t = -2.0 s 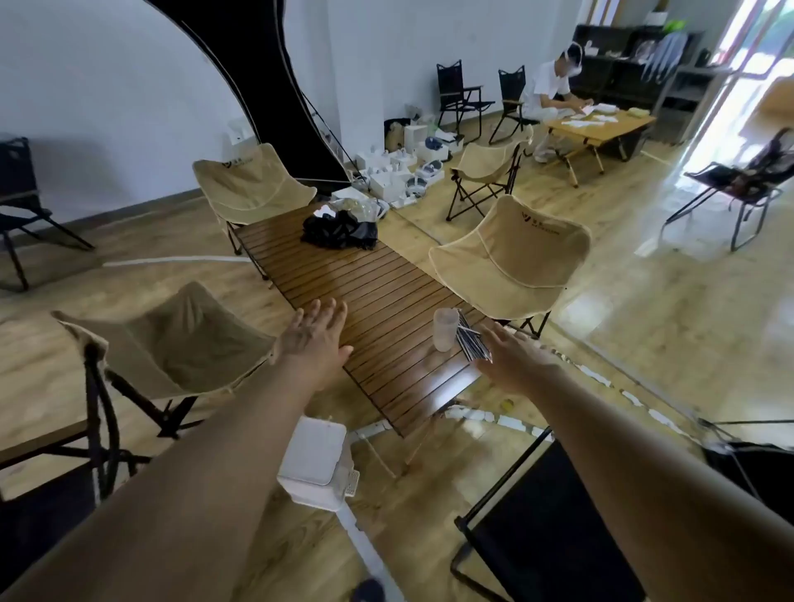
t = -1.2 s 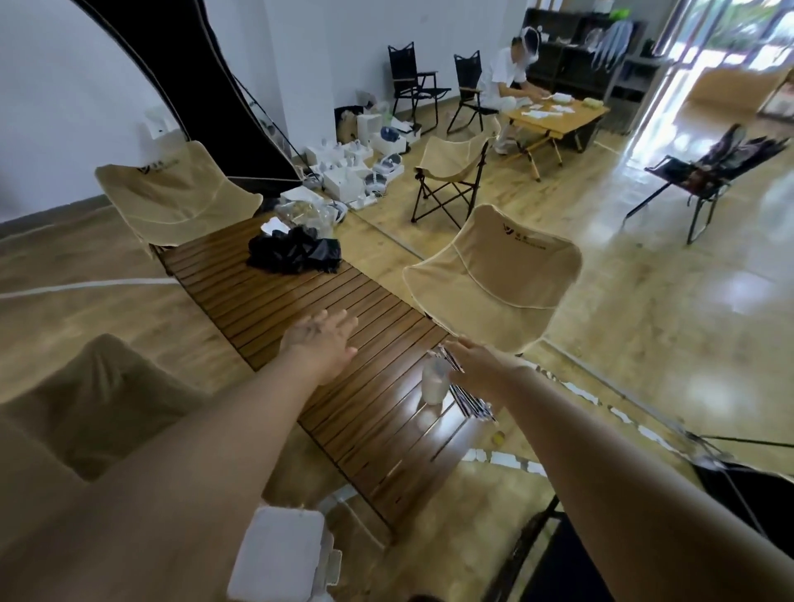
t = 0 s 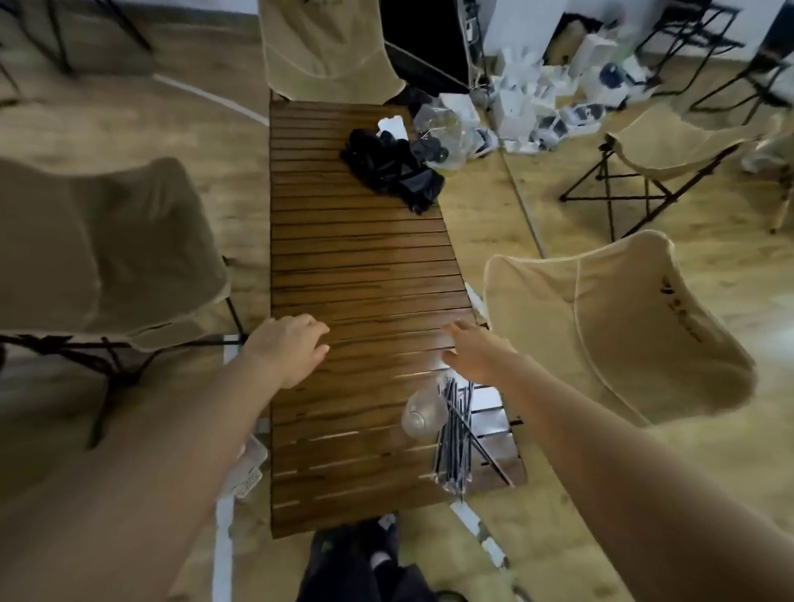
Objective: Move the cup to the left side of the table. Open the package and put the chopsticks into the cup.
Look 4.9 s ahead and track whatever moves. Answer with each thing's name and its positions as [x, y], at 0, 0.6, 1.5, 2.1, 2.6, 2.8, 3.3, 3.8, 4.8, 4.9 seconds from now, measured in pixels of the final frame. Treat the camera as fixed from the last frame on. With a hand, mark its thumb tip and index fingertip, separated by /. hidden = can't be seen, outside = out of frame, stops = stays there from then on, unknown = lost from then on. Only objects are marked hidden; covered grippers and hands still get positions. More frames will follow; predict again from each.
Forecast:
translucent plastic cup: [424, 413] [424, 413] [411, 421] [339, 427] [345, 427] [340, 424] [325, 425] stops
bunch of wrapped black chopsticks: [455, 434] [455, 434] [455, 434] [455, 434] [455, 434] [451, 439] [429, 419] [394, 423] [400, 428] [402, 427]
left hand: [330, 341]/[330, 322] [328, 369]/[332, 352] [359, 450]/[362, 427] [342, 456]/[313, 410] [365, 429]/[329, 383] [359, 421]/[326, 383] [345, 424]/[303, 396] [377, 447]/[387, 432] [382, 435]/[377, 409] [378, 433]/[377, 409]
right hand: [441, 352]/[443, 327] [419, 382]/[429, 362] [395, 421]/[406, 385] [318, 424]/[325, 386] [419, 402]/[428, 383] [439, 417]/[468, 398] [423, 419]/[431, 397] [405, 434]/[412, 408] [409, 429]/[418, 402] [413, 431]/[418, 403]

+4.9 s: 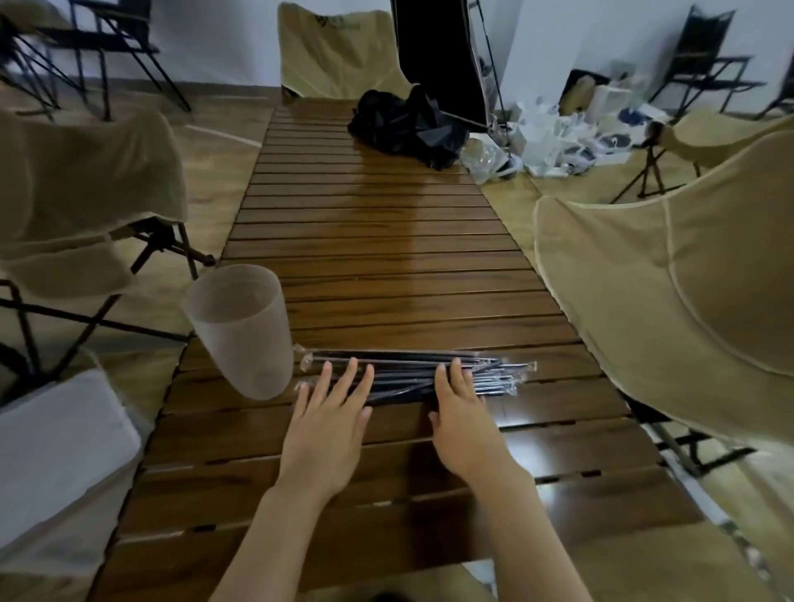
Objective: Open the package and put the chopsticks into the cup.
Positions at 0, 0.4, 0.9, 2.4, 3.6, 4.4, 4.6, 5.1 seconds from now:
bunch of wrapped black chopsticks: [413, 376] [429, 392] [432, 388] [407, 401] stops
black chopstick: hidden hidden hidden [402, 381] [385, 369] [372, 372] [375, 373] [367, 376]
clear plastic chopstick wrapper: hidden hidden hidden [402, 381] [379, 369] [363, 373] [366, 373] [359, 377]
left hand: [369, 401]/[368, 358] [363, 412]/[381, 362] [390, 431]/[369, 375] [377, 374]/[382, 382] [358, 370]/[352, 397] [358, 372]/[352, 399] [363, 376]/[358, 400] [350, 379]/[346, 406]
right hand: [437, 407]/[444, 355] [467, 410]/[450, 389] [441, 411]/[437, 396] [434, 383]/[428, 375] [456, 378]/[434, 373] [442, 384]/[435, 378] [455, 377]/[445, 387] [445, 384]/[435, 390]

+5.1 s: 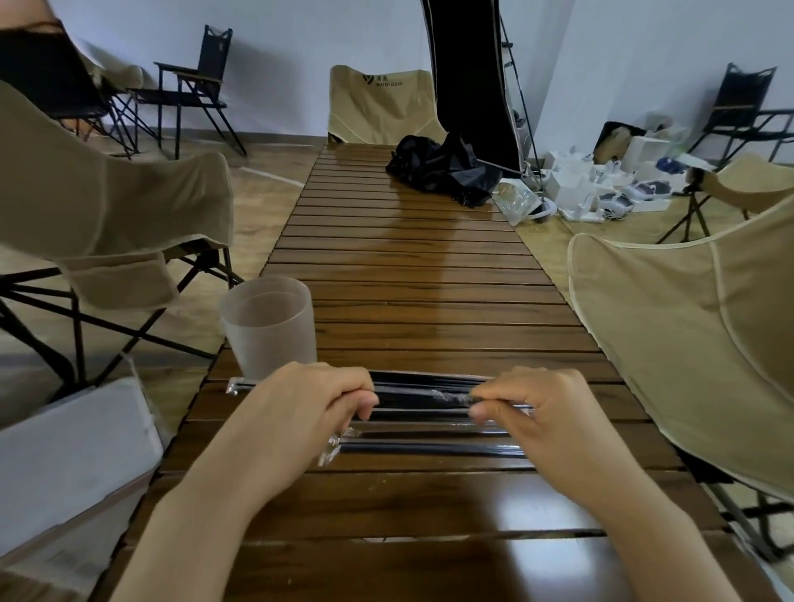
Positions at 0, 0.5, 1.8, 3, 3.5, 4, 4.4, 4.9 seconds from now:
black chopstick: [391, 391] [395, 394] [408, 388] [393, 386] [434, 378] [480, 362] [533, 336] [541, 304]
clear plastic chopstick wrapper: [382, 391] [382, 394] [362, 392] [295, 419] [305, 423] [294, 436] [295, 436] [337, 473]
left hand: [373, 390]/[367, 421] [376, 395]/[370, 421] [351, 391]/[367, 382] [385, 392]/[389, 404] [391, 398]/[399, 399] [385, 398]/[393, 398] [379, 407]/[386, 411] [422, 441]/[429, 396]
right hand: [472, 407]/[462, 411] [459, 414]/[442, 404] [529, 390]/[512, 392] [499, 361]/[482, 351] [481, 371]/[466, 360] [484, 365]/[469, 359] [519, 342]/[498, 344] [510, 335]/[495, 338]

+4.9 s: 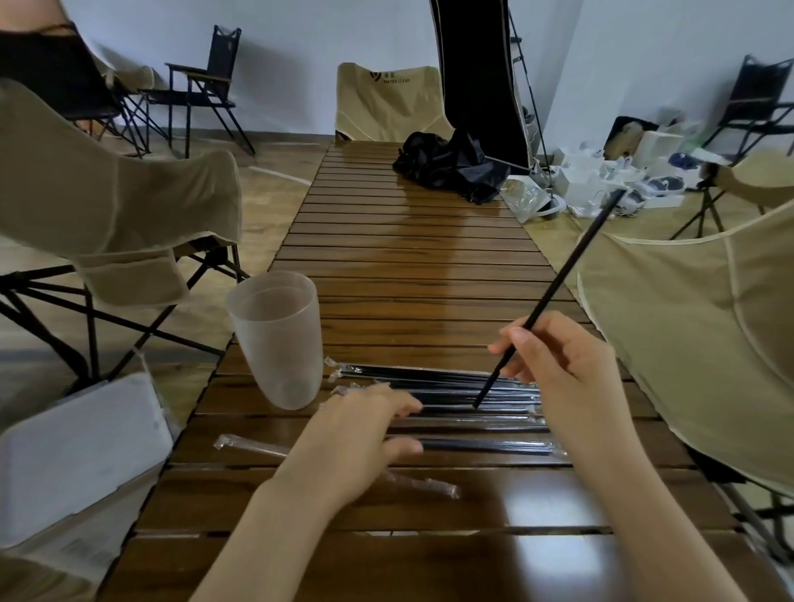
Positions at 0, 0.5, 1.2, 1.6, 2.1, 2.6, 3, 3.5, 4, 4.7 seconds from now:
black chopstick: [547, 299] [387, 347] [188, 256] [212, 301] [271, 326] stops
black chopstick: hidden hidden hidden hidden [447, 442] [447, 434] [439, 401] [393, 396] [383, 404] [374, 416]
clear plastic chopstick wrapper: hidden hidden hidden hidden [447, 442] [447, 434] [439, 401] [389, 396] [376, 404] [361, 415]
left hand: [426, 436]/[434, 391] [381, 313]/[393, 309] [120, 228]/[127, 213] [179, 259]/[193, 243] [234, 293]/[221, 240] [390, 441]/[417, 414] [373, 404]/[386, 363] [305, 387]/[312, 397] [321, 396]/[321, 407] [345, 407]/[351, 418]
right hand: [516, 330]/[501, 333] [394, 382]/[382, 373] [421, 361]/[408, 358] [409, 422]/[402, 412] [410, 433]/[401, 431] [412, 434]/[398, 416] [414, 443]/[394, 408] [489, 403]/[475, 398] [472, 413]/[464, 423] [428, 425]/[418, 430]

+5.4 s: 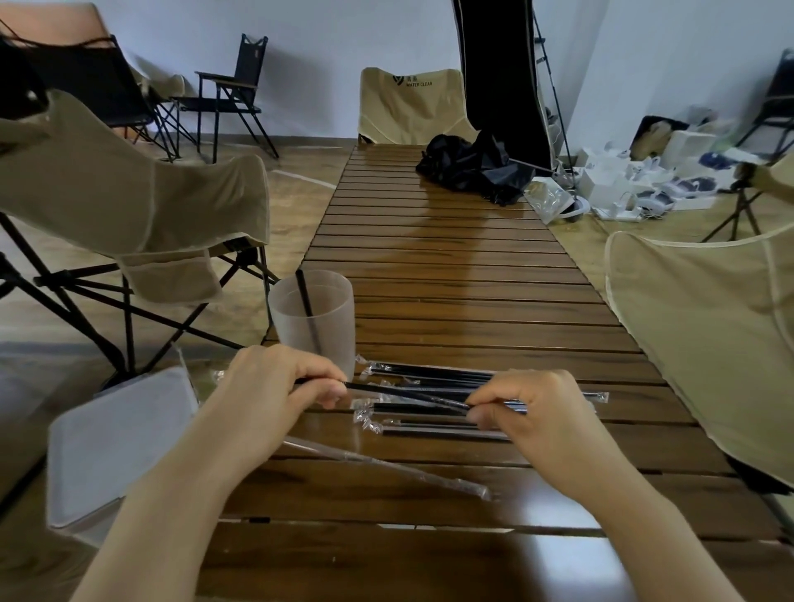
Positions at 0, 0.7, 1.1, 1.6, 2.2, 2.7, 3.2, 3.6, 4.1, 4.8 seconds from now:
black chopstick: [397, 393] [399, 393] [400, 405] [407, 399] [407, 401] [419, 393] [397, 414] [425, 401] [447, 399] [510, 368]
clear plastic chopstick wrapper: [385, 392] [386, 392] [386, 404] [385, 401] [379, 403] [349, 395] [273, 432] [243, 412] [230, 410] [217, 420]
left hand: [346, 380]/[355, 393] [348, 384]/[355, 393] [362, 399]/[366, 411] [360, 398]/[360, 413] [363, 403]/[372, 401] [327, 394]/[336, 382] [433, 399]/[440, 386] [393, 396]/[394, 388] [381, 397]/[385, 388] [366, 400]/[369, 401]
right hand: [471, 409]/[459, 407] [471, 408]/[460, 395] [468, 408]/[457, 408] [488, 406]/[479, 402] [498, 399]/[501, 414] [550, 400]/[554, 410] [490, 407]/[484, 407] [502, 403]/[496, 411] [484, 406]/[480, 407] [542, 381]/[538, 373]

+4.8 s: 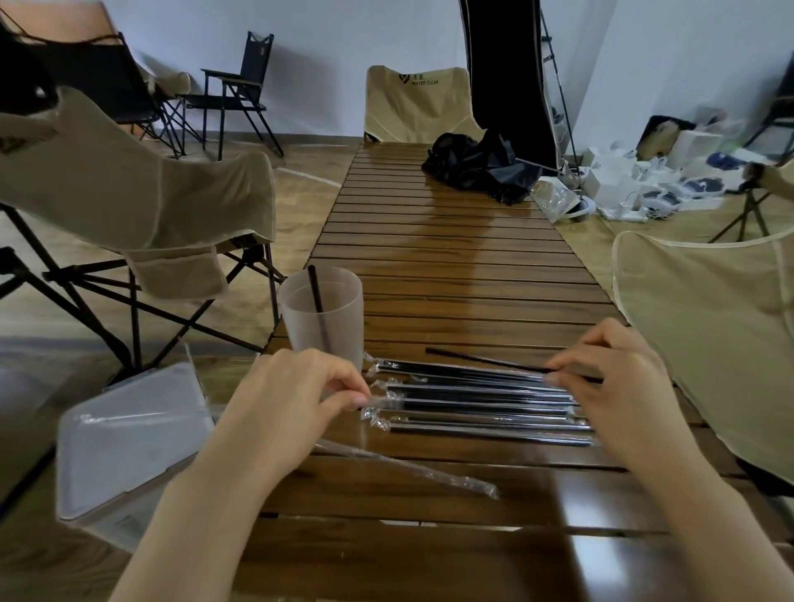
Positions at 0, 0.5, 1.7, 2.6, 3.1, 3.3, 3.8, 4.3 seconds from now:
black chopstick: [519, 366] [485, 348] hidden [293, 312] stops
clear plastic chopstick wrapper: [236, 411] [363, 446] stops
wrapped black chopstick: hidden hidden hidden hidden [443, 434] [435, 431] [403, 391] [400, 385]
left hand: [375, 396]/[378, 397] [450, 432]/[463, 388] unknown
right hand: [550, 379]/[547, 371] [497, 373]/[497, 367] [478, 443]/[470, 418] [485, 438]/[478, 439] [471, 435]/[463, 415] [459, 436]/[452, 407] [419, 393]/[414, 388] [470, 387]/[453, 383]

